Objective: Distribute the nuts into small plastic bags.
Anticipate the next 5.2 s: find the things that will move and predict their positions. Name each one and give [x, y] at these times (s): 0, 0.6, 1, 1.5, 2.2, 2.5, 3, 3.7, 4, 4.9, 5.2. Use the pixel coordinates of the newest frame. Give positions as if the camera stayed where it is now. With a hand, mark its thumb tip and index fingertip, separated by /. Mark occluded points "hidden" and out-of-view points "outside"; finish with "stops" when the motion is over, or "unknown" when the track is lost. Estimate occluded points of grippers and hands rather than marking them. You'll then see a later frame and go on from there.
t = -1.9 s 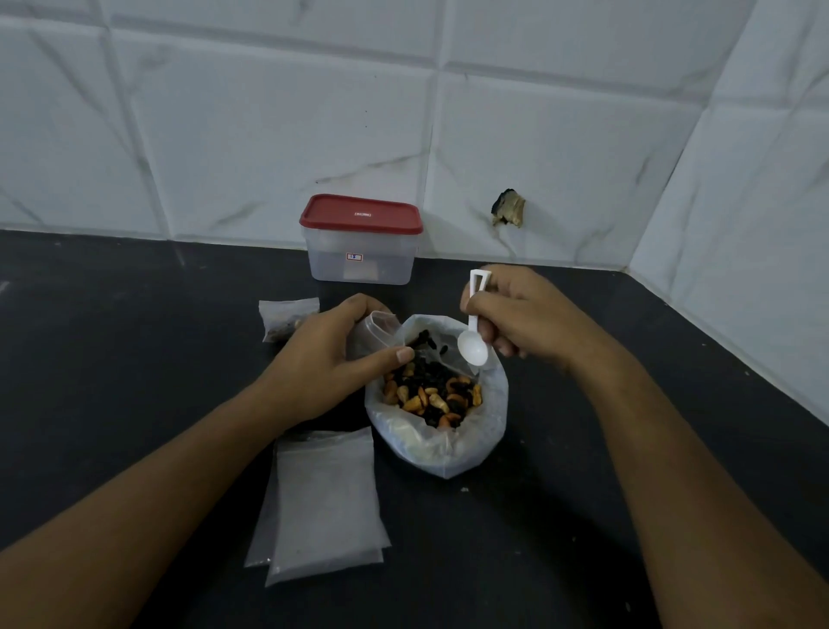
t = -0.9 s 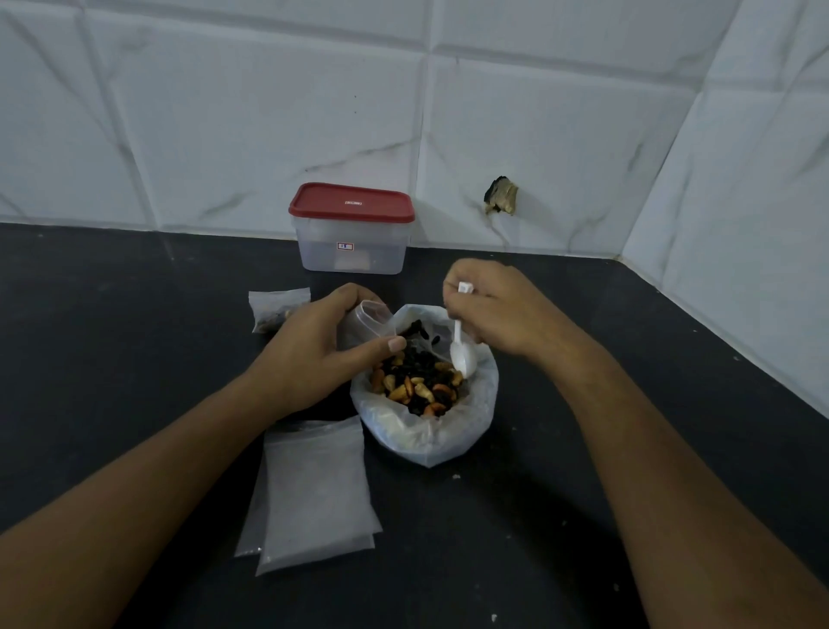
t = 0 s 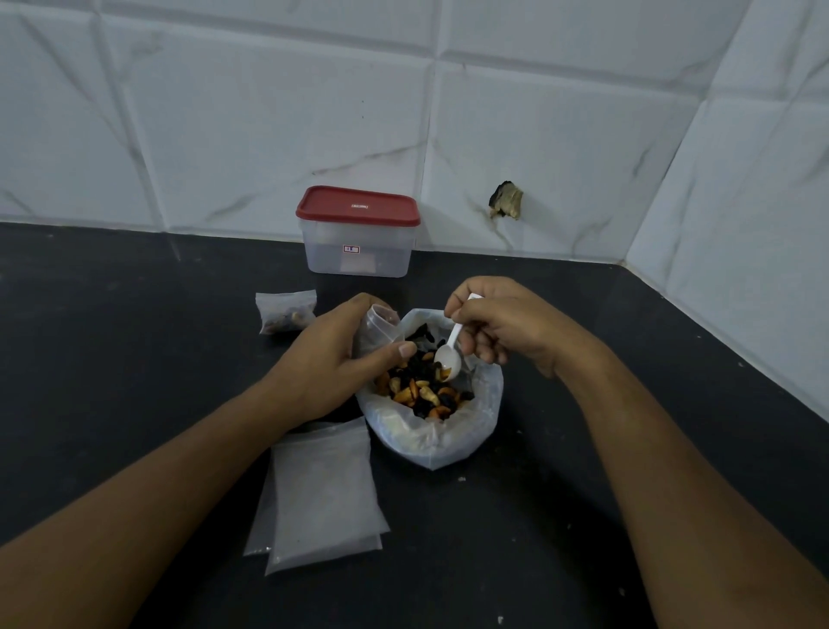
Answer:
white plastic measuring spoon: [453, 344] [458, 352] [459, 350] [455, 336] [445, 345] [447, 336] [438, 299] [379, 324] [379, 314] [455, 335] [460, 342]
small clear zip bag: [376, 329] [374, 331] [374, 330] [374, 331] [374, 330] [374, 330] [369, 325] [363, 320] [357, 323] [366, 327] [366, 328]
left hand: [412, 342]/[399, 317] [414, 347]/[397, 316] [407, 345]/[397, 315] [407, 345]/[397, 315] [407, 346]/[397, 315] [404, 344]/[396, 313] [402, 342]/[391, 311] [400, 339]/[386, 310] [397, 339]/[384, 315] [389, 344]/[384, 319] [389, 342]/[385, 317]
right hand: [460, 315]/[446, 318] [469, 326]/[456, 330] [469, 323]/[456, 325] [458, 313]/[450, 319] [461, 331]/[449, 330] [468, 321]/[455, 322] [467, 283]/[455, 284] [402, 323]/[390, 318] [396, 312]/[388, 302] [459, 314]/[456, 324] [461, 316]/[457, 323]

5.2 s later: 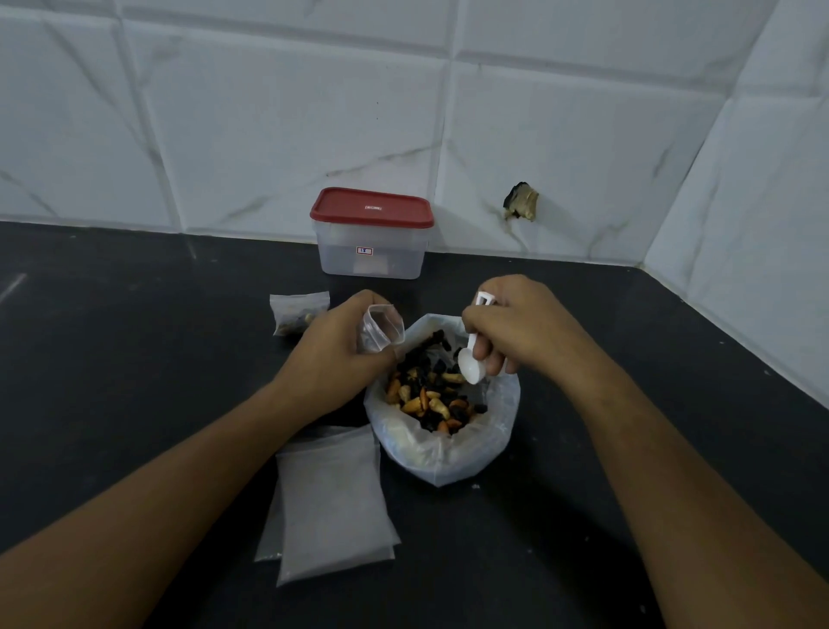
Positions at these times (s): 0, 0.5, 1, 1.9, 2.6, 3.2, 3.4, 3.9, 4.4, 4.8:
white plastic measuring spoon: [474, 346] [469, 345] [449, 333] [448, 332] [441, 330] [450, 342] [449, 340] [454, 310] [396, 317] [402, 295]
left hand: [402, 345]/[399, 320] [402, 346]/[397, 321] [394, 342]/[391, 318] [394, 342]/[392, 318] [392, 342]/[390, 318] [390, 342]/[390, 317] [392, 342]/[390, 317] [398, 339]/[391, 316] [408, 340]/[390, 316] [402, 332]/[385, 308]
right hand: [475, 320]/[471, 327] [470, 321]/[463, 326] [447, 319]/[448, 328] [444, 315]/[445, 322] [439, 323]/[438, 333] [451, 318]/[448, 330] [454, 317]/[448, 330] [475, 287]/[464, 295] [406, 317]/[398, 311] [422, 299]/[413, 292]

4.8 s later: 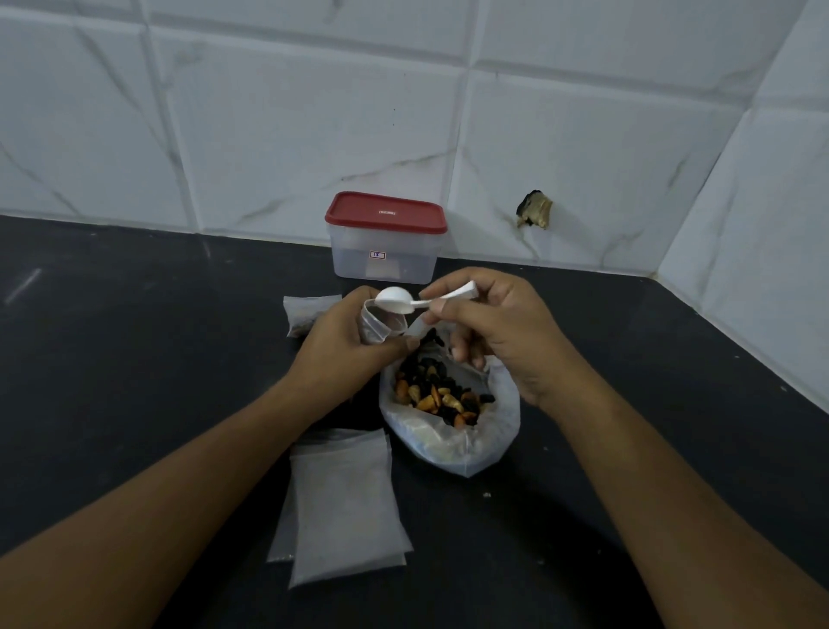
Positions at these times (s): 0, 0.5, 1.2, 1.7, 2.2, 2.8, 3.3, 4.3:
white plastic measuring spoon: [417, 301] [467, 323] [453, 345] [462, 342] [453, 295] [404, 322] [473, 289] [465, 361]
right hand: [437, 305]/[428, 298] [472, 307]/[463, 312] [455, 329]/[448, 333] [469, 321]/[460, 328] [474, 279]/[464, 285] [419, 328]/[412, 321] [487, 274]/[475, 276] [469, 336]/[463, 344]

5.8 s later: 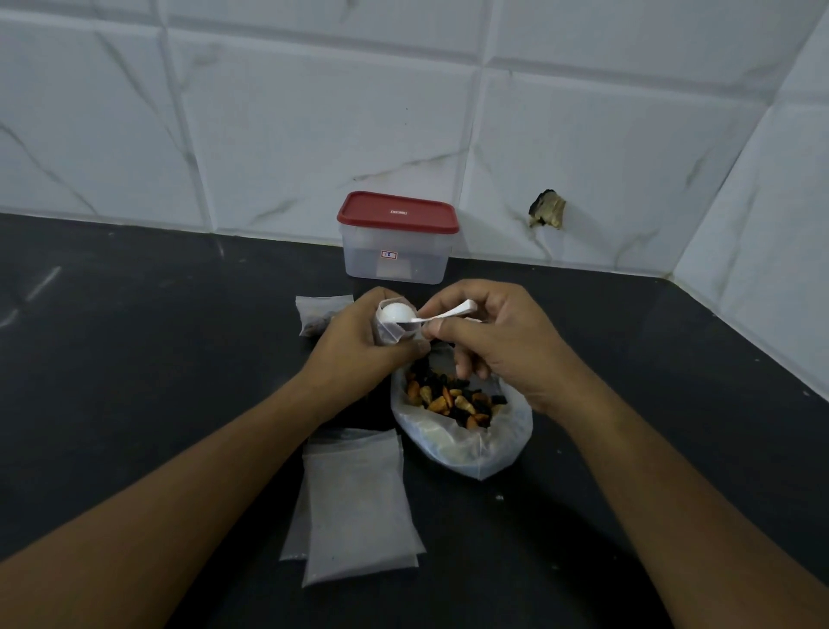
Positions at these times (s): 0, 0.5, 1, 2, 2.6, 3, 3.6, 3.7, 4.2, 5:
white plastic measuring spoon: [421, 318] [484, 314] [486, 364] stops
small clear zip bag: [394, 326] [397, 322] [381, 342] [347, 322] [412, 302] [440, 312] [441, 324] [440, 325] [438, 330] [426, 332]
left hand: [425, 344]/[412, 316] [445, 347]/[416, 315] [383, 291]/[401, 314] [274, 215]/[303, 235] [394, 276]/[397, 286] [402, 287]/[405, 290] [412, 294]/[416, 295] [417, 302]/[423, 295] [420, 304]/[428, 298] [419, 304]/[426, 305]
right hand: [432, 323]/[426, 317] [501, 305]/[494, 305] [494, 312]/[511, 332] [368, 307]/[364, 308] [440, 283]/[438, 282] [470, 285]/[475, 280] [459, 295]/[455, 296] [458, 297]/[452, 297] [448, 306]/[446, 305] [445, 304]/[445, 301]

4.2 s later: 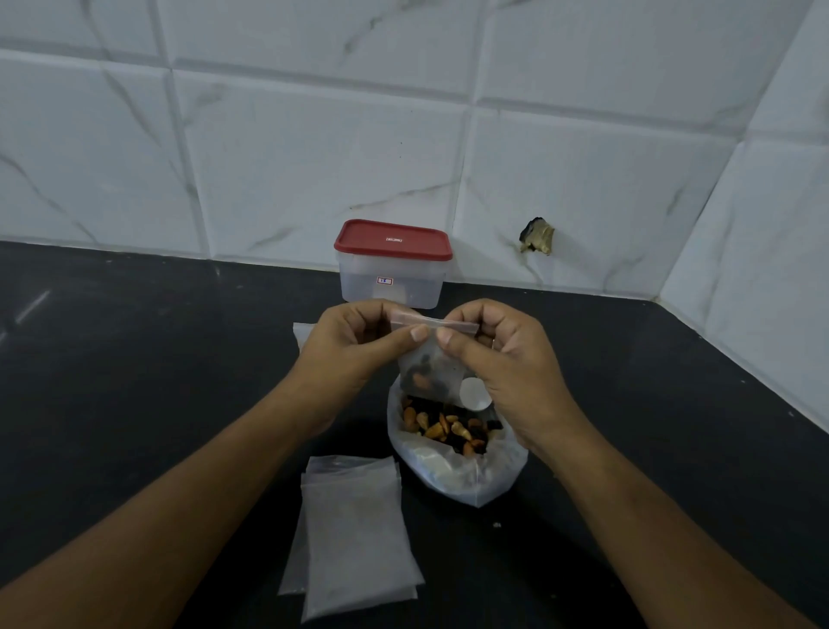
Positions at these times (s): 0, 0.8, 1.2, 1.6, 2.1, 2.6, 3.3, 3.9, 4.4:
small clear zip bag: [434, 358] [423, 360] [432, 352] [439, 367] [435, 360] [424, 364] [427, 341] [441, 361] [421, 345]
left hand: [416, 333]/[424, 327] [416, 333]/[422, 333] [411, 327]/[415, 324] [419, 338]/[417, 342] [412, 329]/[415, 332] [420, 336]/[428, 333] [397, 309]/[404, 323] [413, 327]/[414, 330] [392, 309]/[388, 313]
right hand: [443, 334]/[442, 334] [441, 332]/[441, 329] [452, 325]/[451, 325] [438, 340]/[434, 336] [446, 331]/[443, 335] [440, 336]/[437, 339] [464, 317]/[466, 319] [443, 331]/[446, 334] [452, 324]/[460, 329]

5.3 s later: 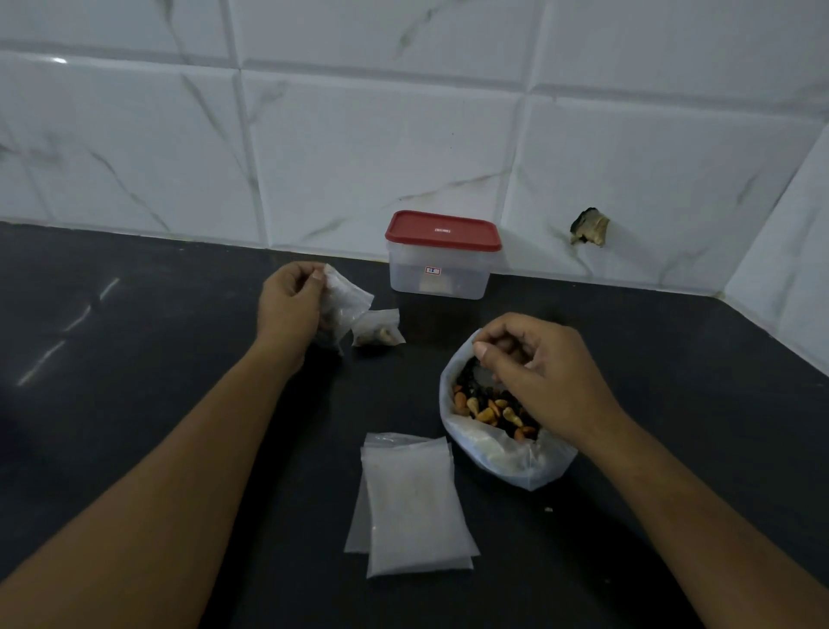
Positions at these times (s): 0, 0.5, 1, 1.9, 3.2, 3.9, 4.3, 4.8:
small clear zip bag: [339, 306] [363, 318] stops
small clear zip bag: [414, 506] [414, 506] [416, 505] [467, 330] [472, 333] [485, 321] [476, 321] [485, 327]
left hand: [316, 271]/[329, 273] [344, 284]/[340, 279] [358, 283]/[356, 279] [476, 321]/[473, 330] [477, 322]/[470, 341] [471, 322]/[468, 338] [475, 320]/[472, 336] [474, 330]/[472, 347]
right hand: [482, 347]/[474, 346] [413, 447]/[418, 425] [421, 436]/[424, 437] [479, 339]/[474, 323] [487, 332]/[497, 312] [508, 320]/[517, 311] [490, 324]/[506, 314] [519, 331]/[507, 331]

